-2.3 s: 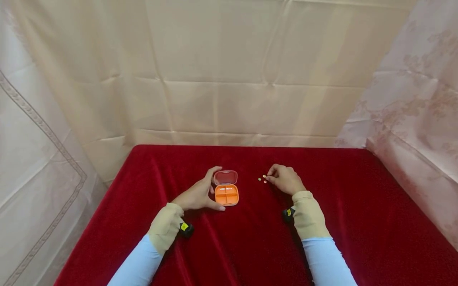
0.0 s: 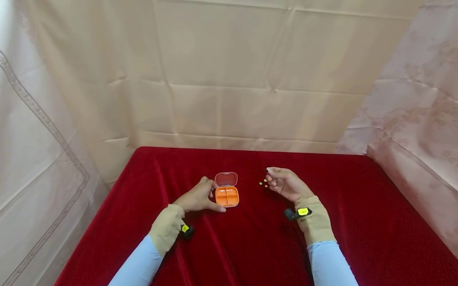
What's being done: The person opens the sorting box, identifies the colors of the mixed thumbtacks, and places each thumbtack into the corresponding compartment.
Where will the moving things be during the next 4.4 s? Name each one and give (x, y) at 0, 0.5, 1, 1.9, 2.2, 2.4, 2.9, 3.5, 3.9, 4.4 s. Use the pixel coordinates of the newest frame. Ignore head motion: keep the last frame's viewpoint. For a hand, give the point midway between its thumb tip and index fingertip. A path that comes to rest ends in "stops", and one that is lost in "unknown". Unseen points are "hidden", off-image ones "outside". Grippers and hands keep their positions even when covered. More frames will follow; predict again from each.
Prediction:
black thumbtack: (267, 171) (266, 171) (264, 172) (256, 177) (254, 179) (252, 179) (251, 180) (243, 185) (241, 187) (236, 191)
right hand: (269, 172) (267, 172) (266, 174) (257, 178) (255, 180) (254, 180) (251, 180) (244, 184) (242, 186) (237, 191)

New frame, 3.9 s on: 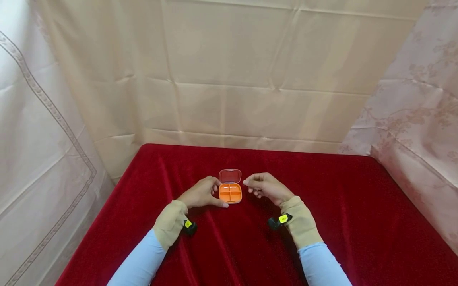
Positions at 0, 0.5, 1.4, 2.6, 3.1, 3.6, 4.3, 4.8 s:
black thumbtack: (245, 184) (239, 189) (236, 191) (234, 194) stops
right hand: (245, 183) (241, 189) (238, 192) (236, 193) stops

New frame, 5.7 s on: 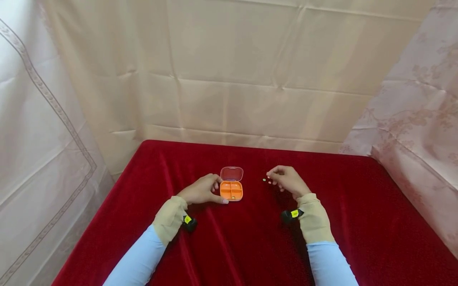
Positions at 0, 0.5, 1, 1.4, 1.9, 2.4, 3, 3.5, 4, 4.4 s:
pink thumbtack: (269, 182) (269, 182) (273, 174) (274, 168) (272, 169) (267, 170) (260, 173) (257, 174) (252, 175) (246, 178)
right hand: (268, 175) (271, 182) (272, 174) (276, 169) (274, 169) (269, 172) (261, 174) (258, 175) (253, 177) (247, 180)

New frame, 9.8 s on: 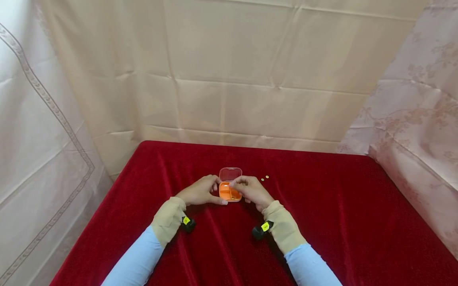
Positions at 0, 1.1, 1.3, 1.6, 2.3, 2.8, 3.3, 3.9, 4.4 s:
green thumbtack: (263, 180) (263, 180) (263, 180) (263, 180) (263, 180) (264, 179) (270, 170) stops
right hand: (232, 185) (230, 185) (229, 186) (229, 186) (263, 177) (266, 178) (272, 171) stops

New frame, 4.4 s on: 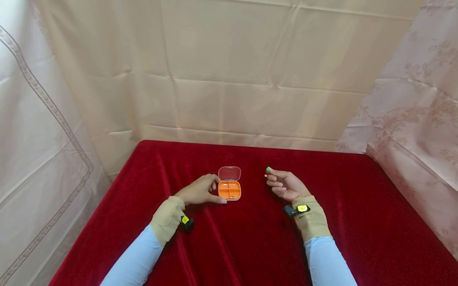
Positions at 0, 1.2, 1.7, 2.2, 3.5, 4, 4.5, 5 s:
green thumbtack: (268, 169) (264, 171) (262, 172) (260, 172) (256, 174) (254, 175) (251, 177) (248, 178)
right hand: (271, 171) (267, 173) (265, 174) (263, 174) (259, 176) (257, 177) (253, 178) (250, 179)

